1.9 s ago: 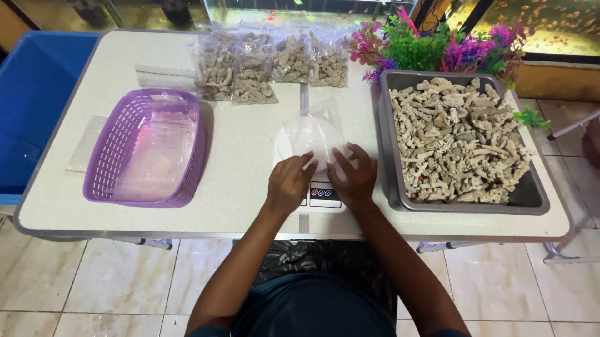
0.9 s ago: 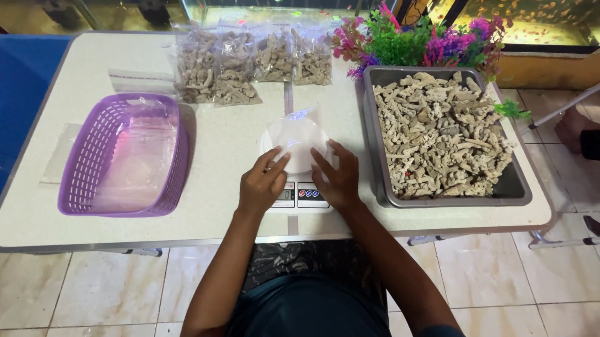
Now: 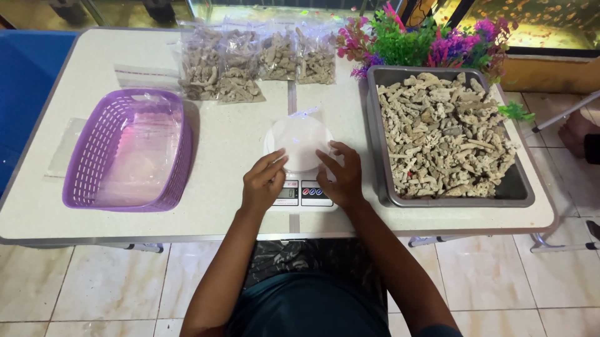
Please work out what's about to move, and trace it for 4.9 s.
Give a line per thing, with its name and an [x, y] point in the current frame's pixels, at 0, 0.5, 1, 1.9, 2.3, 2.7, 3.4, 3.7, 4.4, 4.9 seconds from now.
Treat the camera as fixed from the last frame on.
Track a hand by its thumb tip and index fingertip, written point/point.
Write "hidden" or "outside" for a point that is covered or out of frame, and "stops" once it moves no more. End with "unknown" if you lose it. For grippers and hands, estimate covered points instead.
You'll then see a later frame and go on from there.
knobbly coral piece: hidden hidden hidden hidden [309, 154] [298, 138] [291, 121] stops
left hand: [278, 167]/[288, 157] [276, 165]/[283, 154] [277, 165]/[285, 155] [283, 167]/[284, 154] [287, 171]/[288, 155] stops
right hand: [322, 164]/[316, 153] [320, 170]/[315, 165] [358, 161]/[365, 148] [401, 146]/[406, 144] [300, 167]/[306, 166] [296, 169]/[298, 157] [302, 167]/[288, 145] [316, 219]/[314, 216] [426, 290]/outside [465, 209]/[464, 218]

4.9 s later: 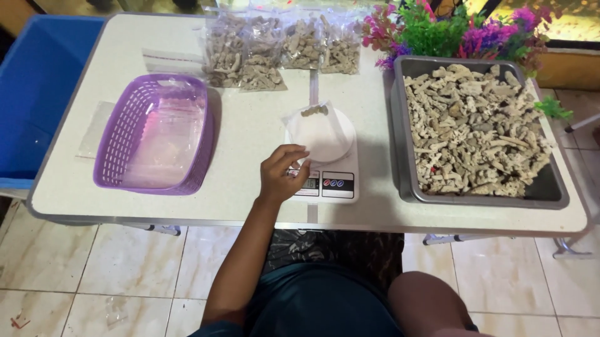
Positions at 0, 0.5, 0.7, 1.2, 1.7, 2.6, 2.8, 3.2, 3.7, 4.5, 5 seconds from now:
knobbly coral piece: [314, 110] [314, 110] [314, 110] [314, 110] [322, 109] stops
left hand: [308, 160]/[310, 155] [310, 162]/[310, 157] [313, 161]/[309, 157] [308, 157]/[310, 161] [306, 155]/[314, 165] [305, 155]/[314, 150] [303, 156]/[313, 148] [304, 160]/[311, 160] [293, 159]/[302, 156] [305, 160]/[298, 148] [304, 167]/[294, 167]
right hand: [491, 209]/[489, 218] [566, 273]/[566, 289] [552, 251]/[554, 268] [343, 154]/[341, 151] [345, 148]/[345, 137] [343, 152]/[345, 136] [343, 150]/[344, 136] [339, 156]/[337, 148] [411, 151]/[414, 142] [454, 143]/[460, 137] [395, 157]/[401, 155]

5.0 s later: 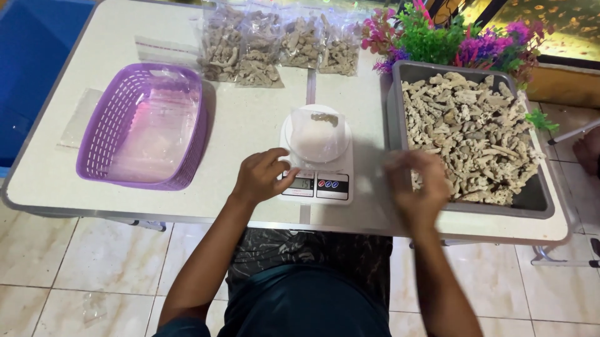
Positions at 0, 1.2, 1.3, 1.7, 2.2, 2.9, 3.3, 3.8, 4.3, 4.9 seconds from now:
small coral piece: hidden [323, 143] [324, 121] stops
left hand: [296, 168]/[286, 168] [292, 163]/[296, 167] [293, 163]/[297, 168] [294, 162]/[299, 167] [289, 162]/[299, 150] [299, 170]/[304, 154] [297, 172]/[298, 161] [296, 171]/[294, 162] [295, 169]/[293, 165] [296, 169]/[291, 166]
right hand: [389, 161]/[395, 160] [331, 156]/[326, 147] [334, 155]/[327, 134] [330, 162]/[325, 146] [327, 154]/[326, 137] [323, 175]/[321, 165] [423, 177]/[421, 167] [413, 178]/[407, 169] [413, 177]/[412, 172] [436, 142]/[433, 121]

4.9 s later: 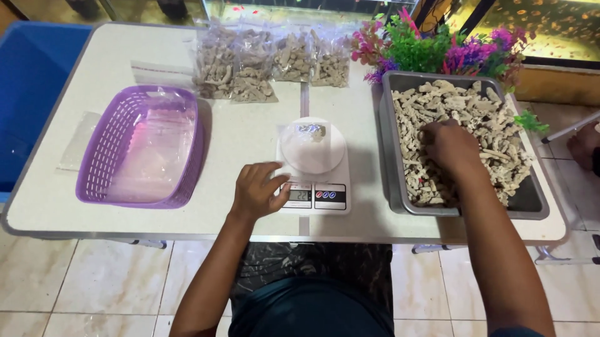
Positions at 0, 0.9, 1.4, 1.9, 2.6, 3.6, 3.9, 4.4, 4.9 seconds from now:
thin coral stick: hidden hidden hidden hidden hidden hidden [405, 156] [301, 167] [295, 147]
left hand: [290, 183]/[286, 180] [294, 189]/[291, 167] [293, 188]/[290, 172] stops
right hand: [428, 149]/[424, 129] [312, 159]/[309, 160] [407, 146]/[410, 148] [412, 172]/[417, 154] [416, 173]/[416, 160] [422, 162]/[421, 156] [420, 166]/[416, 157] [313, 174]/[310, 176] [315, 145]/[316, 155]

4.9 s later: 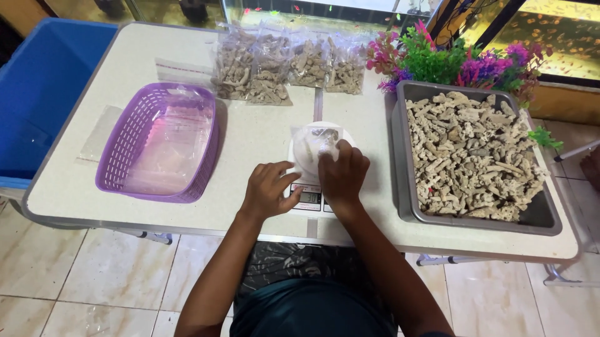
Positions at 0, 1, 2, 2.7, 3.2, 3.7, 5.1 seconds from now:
short coral branch: hidden hidden hidden hidden [397, 185] [312, 152] [305, 136]
left hand: [302, 188]/[299, 176] [301, 185]/[299, 177] [276, 187]/[270, 197] stops
right hand: [329, 149]/[330, 159] [428, 198]/[428, 187] [421, 205]/[431, 202] [419, 204]/[420, 205] [397, 196]/[400, 206] [308, 165]/[308, 164] [444, 187]/[444, 177]

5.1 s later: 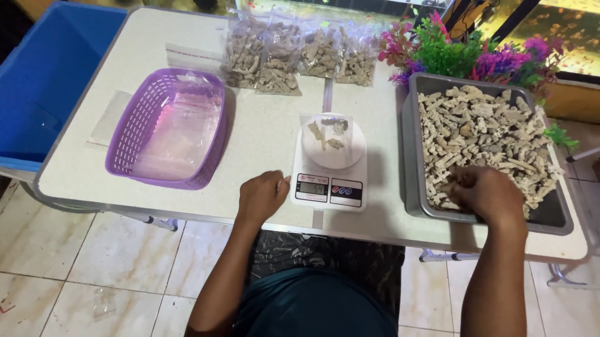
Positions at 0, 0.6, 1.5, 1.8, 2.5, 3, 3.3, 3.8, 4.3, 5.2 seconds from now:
right hand: [454, 184]/[455, 174] [459, 186]/[462, 183] [455, 163]/[456, 162] [349, 176]/[353, 176] [341, 140]/[344, 150] [441, 170]/[438, 162] [436, 201]/[434, 186] [431, 198]/[429, 189] [430, 189]/[433, 169] [435, 142]/[438, 127]

